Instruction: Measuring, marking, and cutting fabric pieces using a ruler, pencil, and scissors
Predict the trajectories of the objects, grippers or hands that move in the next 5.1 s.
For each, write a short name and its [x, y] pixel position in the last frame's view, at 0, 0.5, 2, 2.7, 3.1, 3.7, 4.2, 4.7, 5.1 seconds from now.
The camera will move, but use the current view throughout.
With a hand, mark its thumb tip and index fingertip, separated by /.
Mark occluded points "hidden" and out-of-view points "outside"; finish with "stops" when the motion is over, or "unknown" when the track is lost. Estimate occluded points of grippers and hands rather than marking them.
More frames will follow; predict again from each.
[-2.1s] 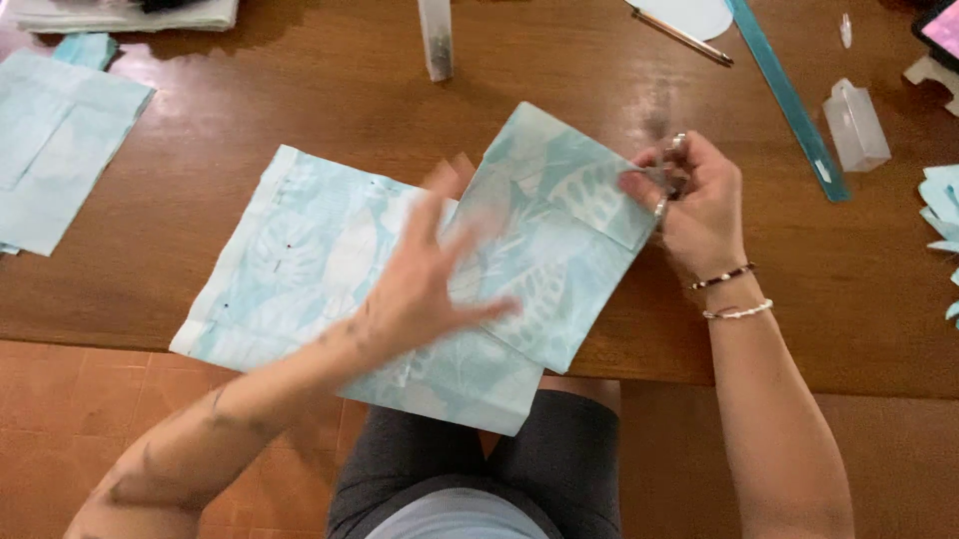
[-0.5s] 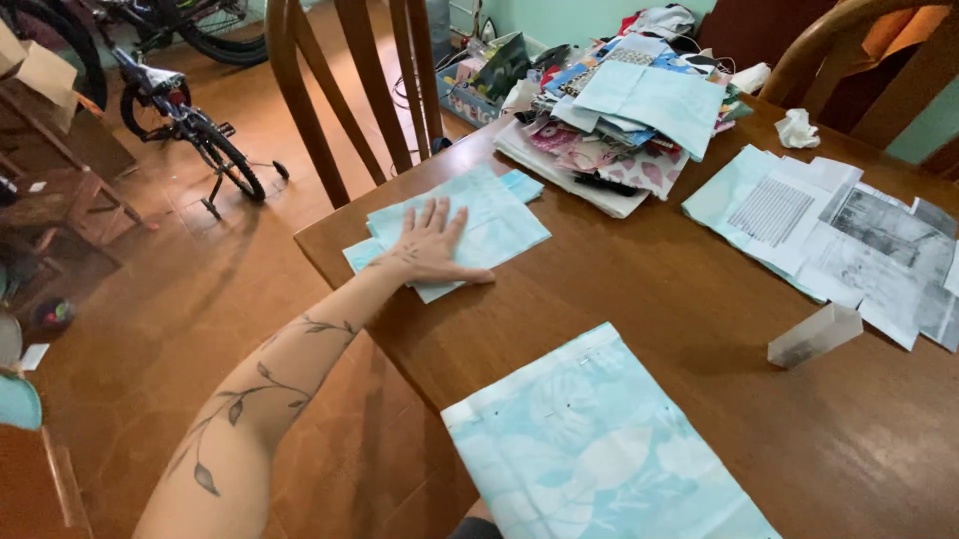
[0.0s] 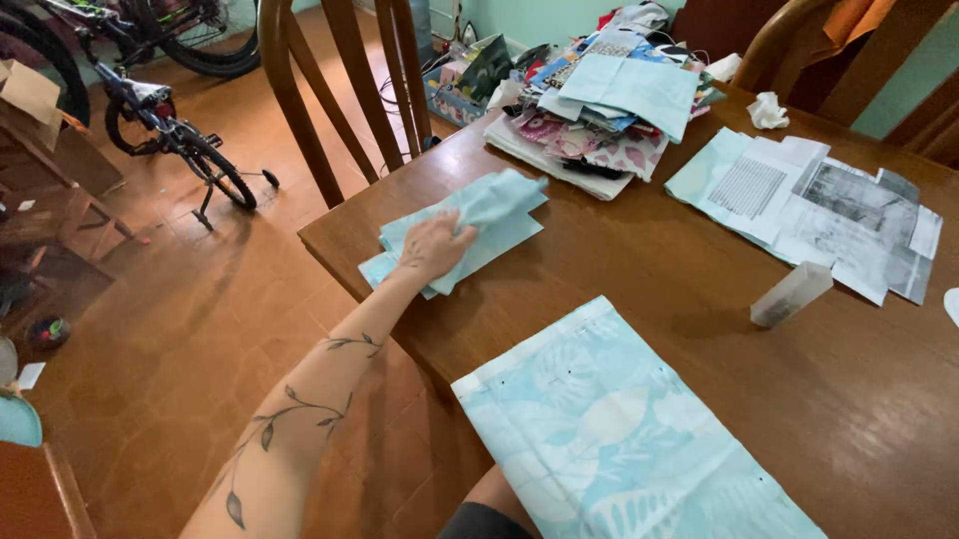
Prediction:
pinned light blue leaf-print fabric: [622, 442] [622, 442] [662, 467] [766, 498] outside outside outside outside outside
metal scissors: hidden [943, 527] outside outside outside outside outside outside outside
medium light blue fabric rectangle: [468, 217] [486, 240] [486, 240] [486, 240] [486, 240] hidden hidden hidden hidden
small light blue fabric rectangle: hidden [478, 214] [519, 228] [519, 228] [519, 228] hidden hidden hidden hidden
left hand: [476, 228]/[463, 218] [473, 208]/[478, 224] outside/[703, 511] outside outside outside outside outside outside

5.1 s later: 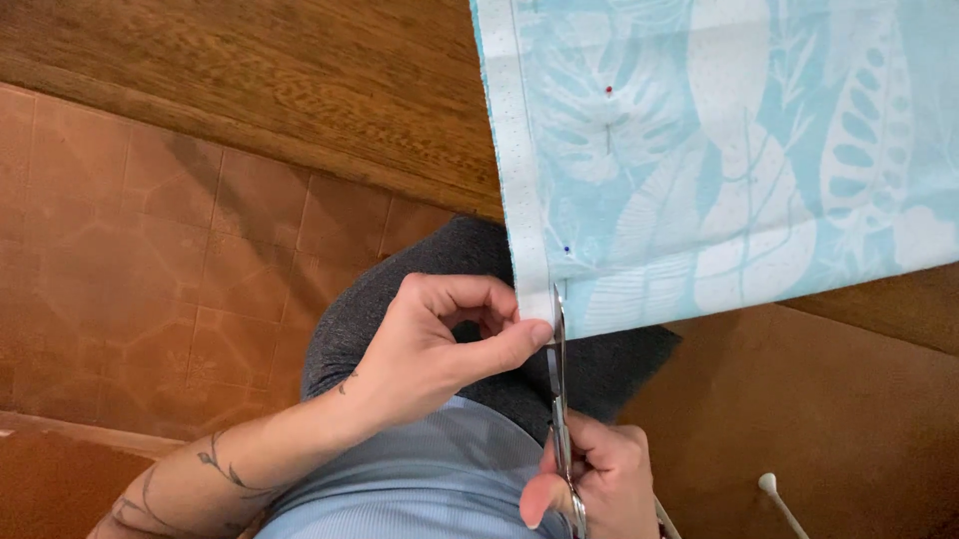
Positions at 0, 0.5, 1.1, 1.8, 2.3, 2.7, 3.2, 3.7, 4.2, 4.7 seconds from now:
pinned light blue leaf-print fabric: [731, 150] [726, 154] [721, 155] [718, 155] [716, 152] [722, 162] [717, 164] [727, 144] [733, 150] [732, 153]
metal scissors: [559, 407] [560, 410] [555, 396] [560, 394] [557, 395] [554, 389] [552, 382] [557, 381] [553, 372] [547, 365]
left hand: [543, 328]/[524, 348] [541, 329]/[519, 349] [543, 351]/[516, 363] [542, 353]/[508, 370] [539, 353]/[503, 370] [543, 375]/[500, 387] [537, 371]/[502, 378] [533, 247]/[500, 290] [535, 264]/[503, 313] [530, 267]/[504, 309]
right hand: [528, 505]/[556, 481] [525, 496]/[562, 482] [547, 497]/[545, 453] [531, 492]/[566, 470] [529, 498]/[559, 470] [540, 491]/[552, 458] [521, 481]/[564, 460] [529, 484]/[556, 459] [522, 470]/[552, 455] [504, 461]/[556, 452]

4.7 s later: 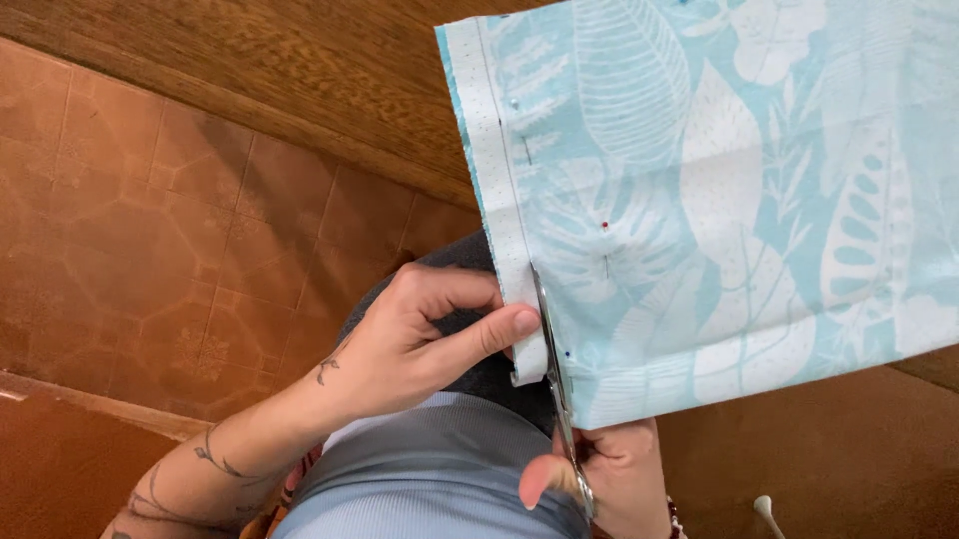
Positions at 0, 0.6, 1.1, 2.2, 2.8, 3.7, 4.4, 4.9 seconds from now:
pinned light blue leaf-print fabric: [727, 202] [736, 183] [740, 185] [739, 192] [749, 195] [761, 192] [751, 190] [759, 187]
metal scissors: [557, 389] [572, 387] [566, 373] [553, 375] [549, 356] [541, 339] [541, 340] [539, 326]
narrow white fabric edge strip: [518, 292] [523, 273] [520, 271] [507, 236] [504, 219] [502, 226] [495, 222] [495, 189]
left hand: [531, 318]/[510, 354] [534, 308]/[519, 360] [542, 340]/[536, 382] [526, 269]/[476, 301] [527, 269]/[498, 323] [528, 285]/[501, 331] [528, 290]/[518, 312] [502, 195]/[481, 256]
right hand: [519, 490]/[570, 473] [577, 500]/[583, 464] [563, 485]/[566, 439] [531, 473]/[572, 450] [524, 461]/[564, 431] [529, 444]/[554, 400] [512, 427]/[575, 411] [522, 422]/[549, 389]

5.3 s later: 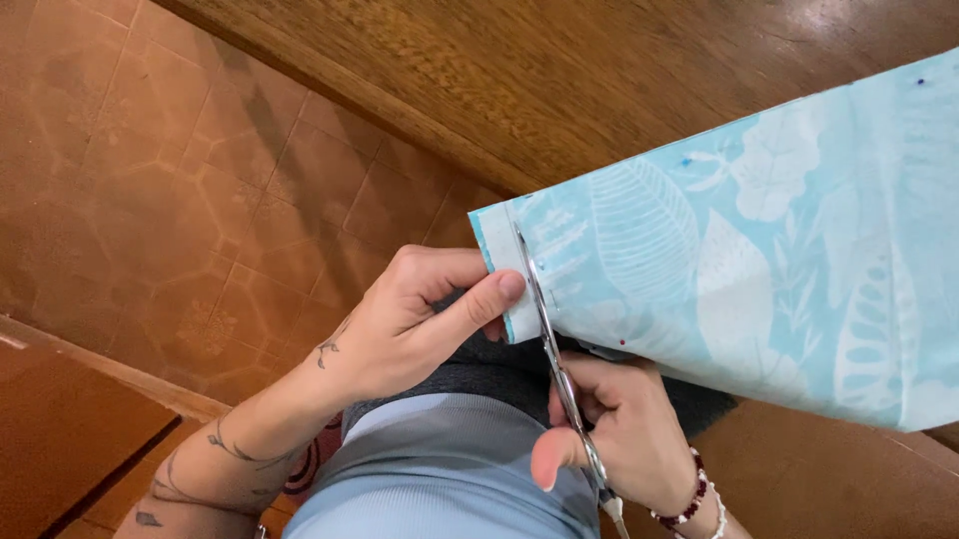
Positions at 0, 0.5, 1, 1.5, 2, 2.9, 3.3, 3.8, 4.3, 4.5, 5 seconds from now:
pinned light blue leaf-print fabric: [757, 262] [750, 256] [752, 263] [758, 267] [754, 264] [773, 246] [777, 235] [826, 208] [826, 208] [826, 208] [794, 230]
metal scissors: [556, 362] [555, 366] [536, 330] [534, 331] [538, 336] [534, 319] [538, 305] [762, 245] [898, 241] outside outside
narrow white fabric edge strip: [505, 277] [500, 273] [501, 280] [506, 282] [506, 284] [496, 274] [496, 268] [471, 208] outside [829, 248] outside
left hand: [513, 282]/[489, 338] [510, 283]/[490, 335] [511, 289]/[490, 341] [496, 237]/[448, 284] [493, 239]/[472, 292] [492, 236]/[477, 297] [490, 228]/[468, 289] [422, 118]/[421, 198] outside [854, 365]/[807, 355] [705, 265]/[773, 196]
right hand: [546, 465]/[573, 430] [527, 455]/[582, 436] [538, 441]/[551, 400] [521, 441]/[550, 408] [515, 445]/[564, 422] [510, 435]/[589, 407] [509, 412]/[601, 395] [700, 350]/[660, 337] [807, 297]/[732, 249] [816, 264]/[830, 219] outside

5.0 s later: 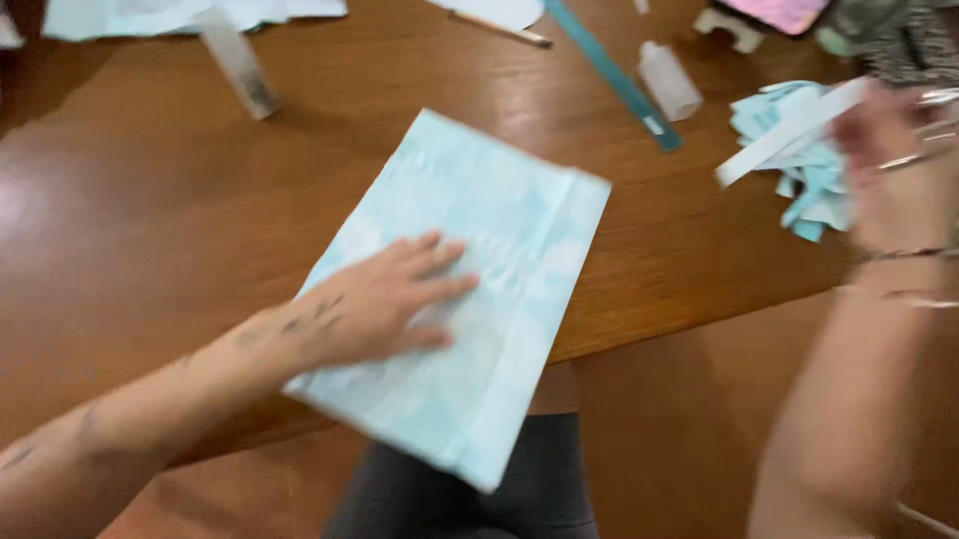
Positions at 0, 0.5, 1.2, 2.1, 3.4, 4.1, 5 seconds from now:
pinned light blue leaf-print fabric: [457, 292] [451, 215] [469, 225] [472, 227] [475, 195] stops
metal scissors: [932, 127] [737, 286] [567, 453] [544, 412] [534, 371] [548, 326] [558, 296]
left hand: [445, 344]/[473, 284] [477, 257]/[473, 199] [554, 298]/[554, 225] [551, 303]/[556, 230] [553, 301]/[550, 223] [550, 238]/[551, 167] [551, 248]/[550, 175]
right hand: [830, 100]/[852, 115] [716, 337]/[675, 331] [578, 495]/[556, 519] [574, 473]/[519, 479] [549, 385]/[516, 410] [561, 373]/[509, 392] [563, 328]/[490, 312]

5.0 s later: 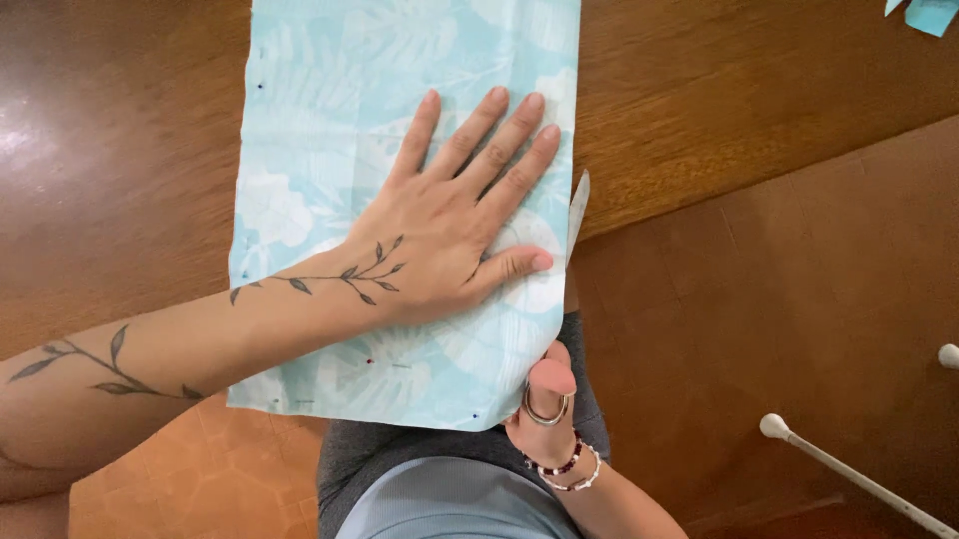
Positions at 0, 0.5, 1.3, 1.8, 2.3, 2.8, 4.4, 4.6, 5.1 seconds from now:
pinned light blue leaf-print fabric: [408, 195] [405, 200] [403, 209] [390, 253] [362, 298] [345, 315] [324, 174] [390, 203] [321, 331]
metal scissors: [566, 307] [568, 280] [576, 233] [585, 225] [597, 214] [610, 203] [838, 131] [883, 70] [750, 70]
left hand: [551, 258]/[556, 129] [551, 267]/[552, 130] [548, 176]/[551, 53] [547, 241]/[557, 94] [528, 347]/[549, 172] [509, 406]/[541, 220] [472, 227]/[592, 149] [508, 375]/[568, 251] [271, 511]/[286, 459]
right hand: [566, 378]/[479, 313] [577, 350]/[476, 282] [593, 343]/[502, 269] [605, 357]/[484, 234] [586, 363]/[488, 306] [591, 390]/[523, 289] [717, 216]/[783, 218] [808, 158]/[888, 153] [777, 122]/[789, 101]

